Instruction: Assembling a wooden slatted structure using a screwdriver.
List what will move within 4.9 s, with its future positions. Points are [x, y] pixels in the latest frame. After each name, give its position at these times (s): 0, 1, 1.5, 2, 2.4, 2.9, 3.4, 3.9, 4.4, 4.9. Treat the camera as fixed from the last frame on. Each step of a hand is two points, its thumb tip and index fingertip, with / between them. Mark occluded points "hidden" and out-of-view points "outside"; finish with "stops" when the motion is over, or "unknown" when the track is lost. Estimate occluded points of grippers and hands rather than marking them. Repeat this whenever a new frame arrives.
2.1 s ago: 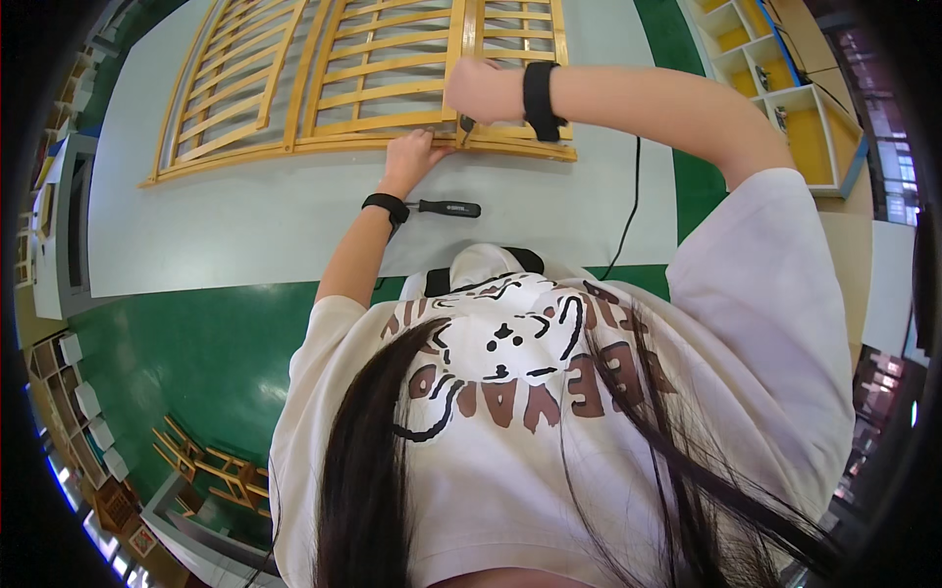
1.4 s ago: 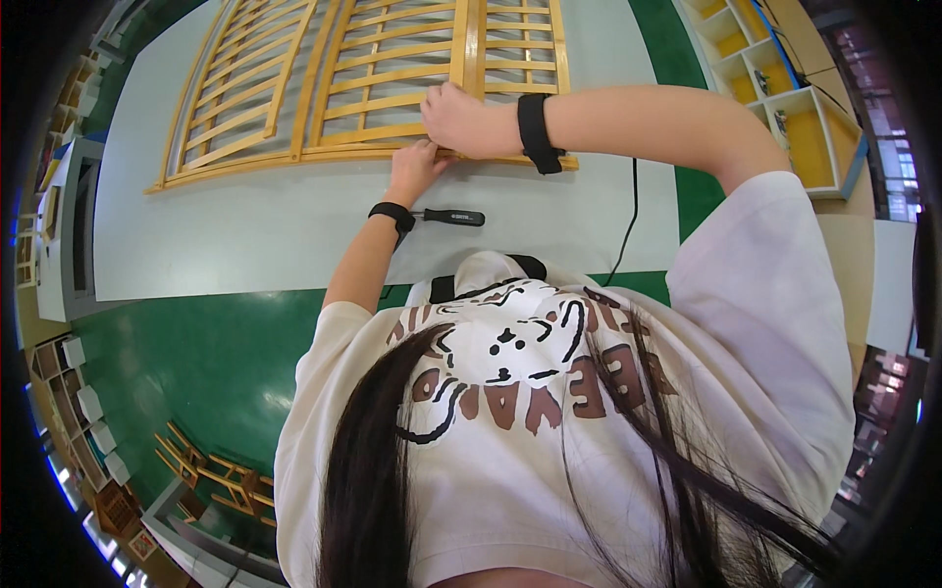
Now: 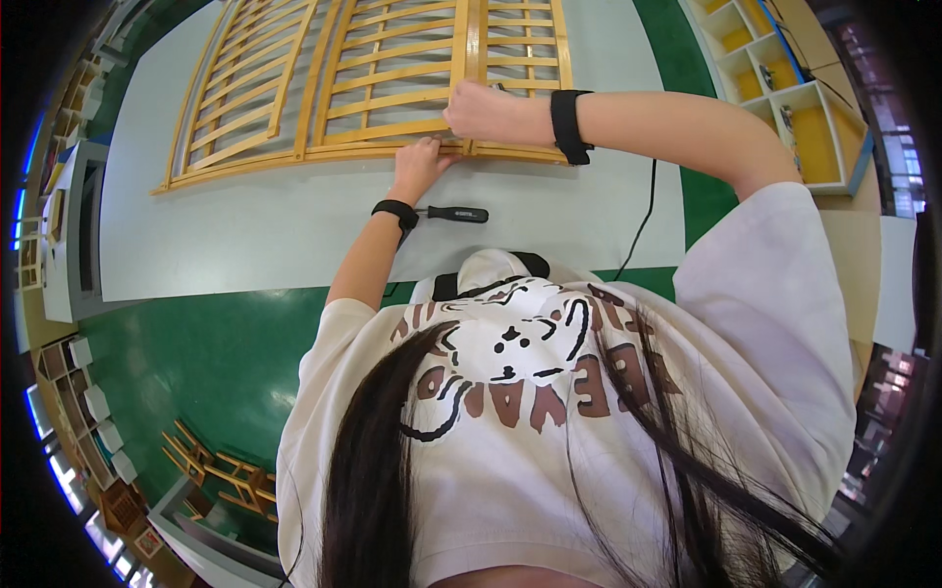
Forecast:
left hand: [458, 158]/[441, 141] [458, 158]/[438, 146] [454, 158]/[438, 146] [453, 157]/[437, 148] [456, 156]/[439, 138] [457, 157]/[438, 137] [458, 156]/[439, 139] [458, 155]/[439, 139] [466, 155]/[462, 145] [465, 156]/[463, 146]
right hand: [480, 120]/[479, 113] [475, 121]/[478, 115] [478, 126]/[479, 116] [472, 129]/[467, 113] [493, 136]/[494, 120] [490, 118]/[490, 111] [487, 116]/[487, 109] [493, 123]/[494, 103] [475, 125]/[470, 116] [492, 127]/[492, 115]

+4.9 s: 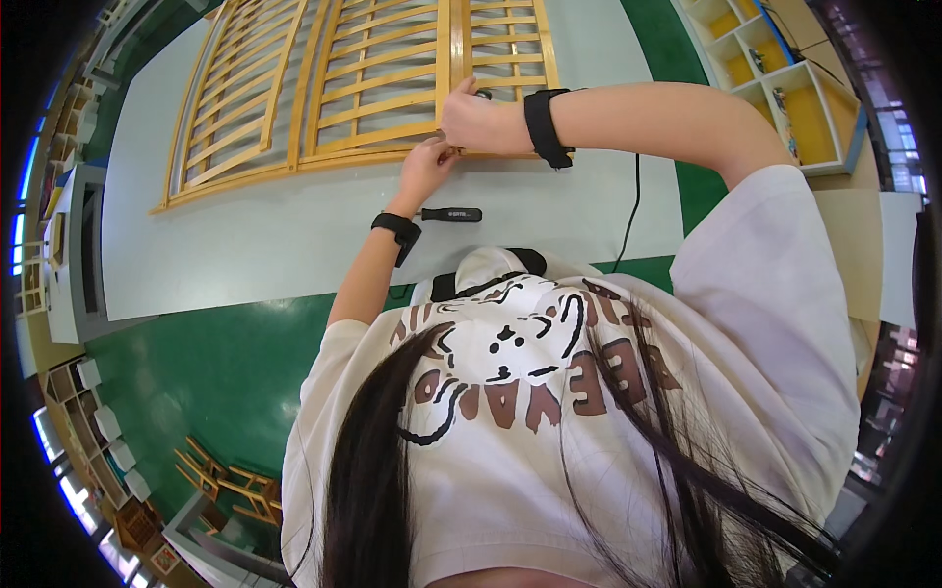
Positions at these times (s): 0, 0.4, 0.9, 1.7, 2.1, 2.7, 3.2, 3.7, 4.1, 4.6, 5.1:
green and black screwdriver: [473, 115] [471, 118] [471, 121] [479, 117] [478, 115] [472, 123] [472, 128] [481, 120] [472, 137] [474, 127] [474, 138]
right hand: [479, 126]/[478, 115] [475, 121]/[474, 111] [492, 113]/[492, 103] [465, 129]/[462, 120] [482, 126]/[482, 111] [484, 113]/[484, 103] [490, 111]/[494, 103] [476, 126]/[472, 114] [490, 117]/[487, 103] [477, 118]/[478, 113] [485, 124]/[489, 122]

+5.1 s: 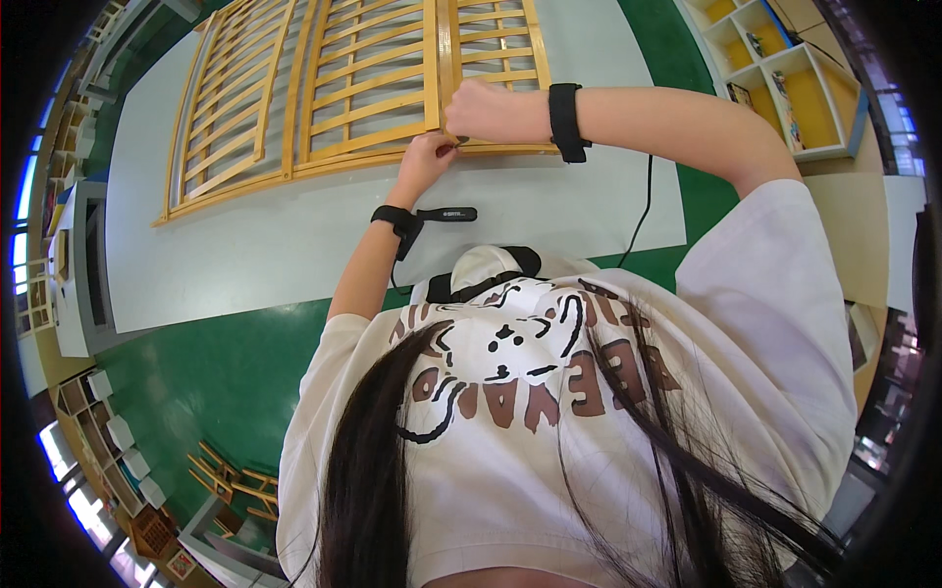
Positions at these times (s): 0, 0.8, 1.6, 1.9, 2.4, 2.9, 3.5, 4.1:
green and black screwdriver: [464, 137] [467, 138] [472, 128] [492, 119] [543, 145] [564, 182] [571, 193] [581, 188]
small metal screw: hidden hidden [452, 148] [450, 145] [446, 159] [441, 172] [441, 179] [439, 180]
left hand: [457, 151]/[451, 144] [457, 150]/[451, 147] [456, 158]/[449, 134] [459, 152]/[451, 138] [457, 151]/[452, 145] [438, 165]/[437, 158] [428, 185]/[427, 178] [395, 180]/[393, 171]
right hand: [474, 121]/[478, 119] [494, 122]/[500, 123] [491, 114]/[493, 103] [514, 124]/[508, 103] [558, 156]/[552, 136] [575, 192]/[574, 178] [583, 204]/[580, 189] [592, 200]/[587, 184]

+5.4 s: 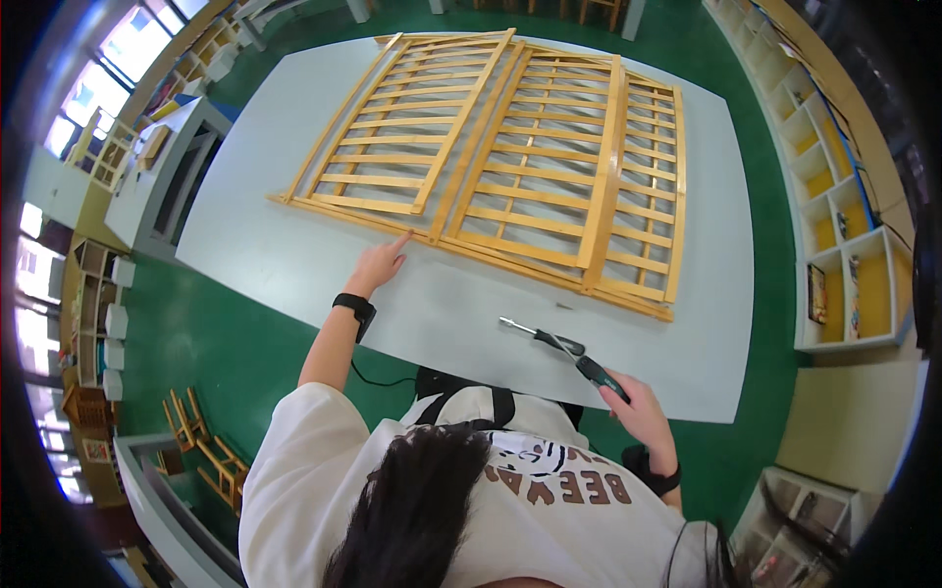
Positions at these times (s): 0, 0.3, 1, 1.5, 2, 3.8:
green and black screwdriver: [595, 373] [484, 334] [486, 295] [482, 266] [447, 232] [433, 236]
left hand: [401, 257]/[410, 230] [411, 248]/[409, 228] [413, 244]/[414, 242] [418, 254]/[421, 241] [422, 249]/[422, 238] [429, 250]/[426, 238]
right hand: [603, 390]/[603, 372] [489, 356]/[498, 327] [488, 315]/[500, 289] [491, 283]/[497, 257] [465, 238]/[452, 225] [441, 233]/[435, 221]

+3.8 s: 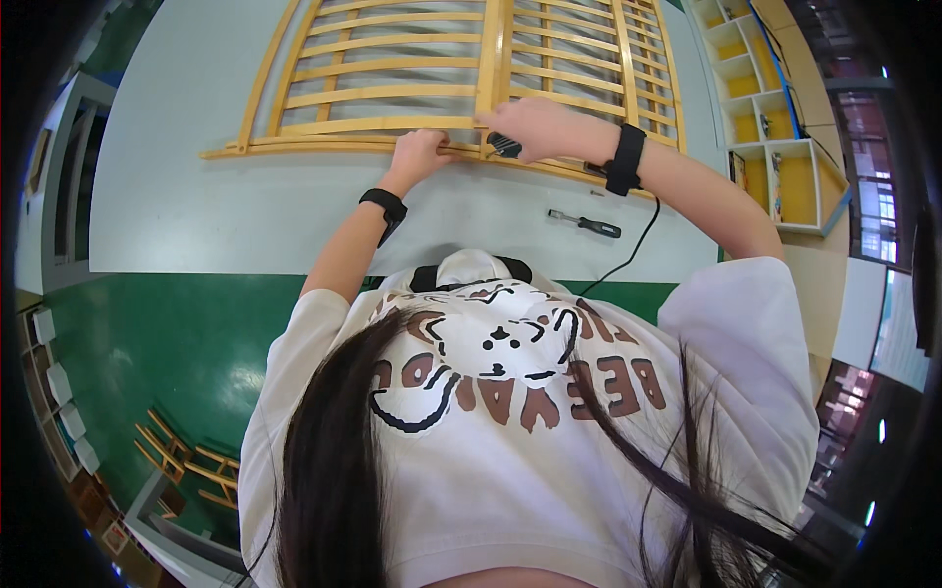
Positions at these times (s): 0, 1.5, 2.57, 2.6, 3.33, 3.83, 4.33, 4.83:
right hand: [513, 141]/[507, 128] [520, 130]/[520, 123] [514, 136]/[498, 120] [514, 136]/[496, 119] [518, 144]/[524, 131] [512, 142]/[512, 140] [526, 144]/[518, 133] [533, 126]/[523, 116]

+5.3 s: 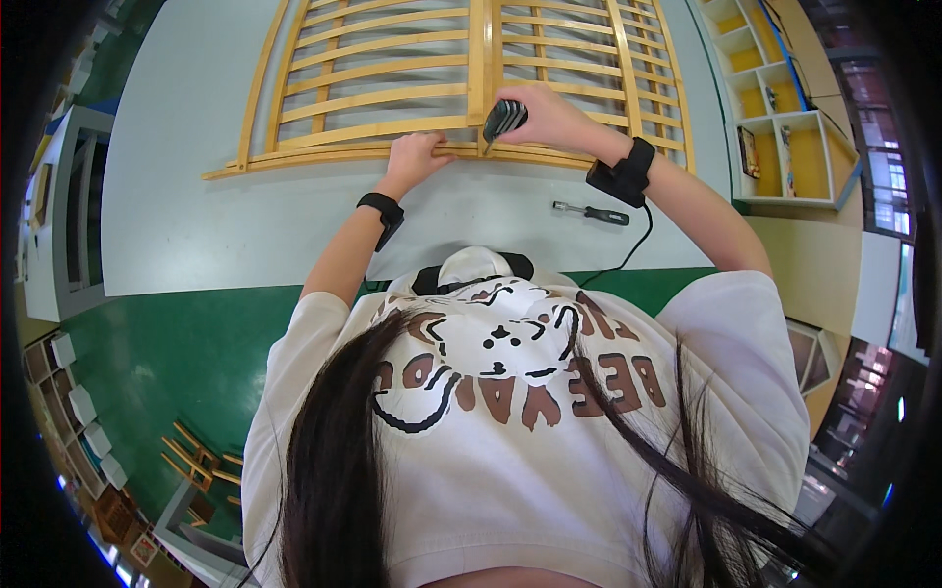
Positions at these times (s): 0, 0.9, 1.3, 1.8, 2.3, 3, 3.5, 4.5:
green and black screwdriver: [503, 119] [492, 139] [498, 142] [501, 138] [504, 133] [499, 130] [500, 122] [495, 139]
right hand: [503, 133]/[497, 113] [514, 139]/[483, 122] [523, 131]/[505, 130] [518, 143]/[499, 126] [525, 123]/[514, 115] [501, 130]/[494, 109] [495, 124]/[496, 102] [508, 135]/[496, 129]

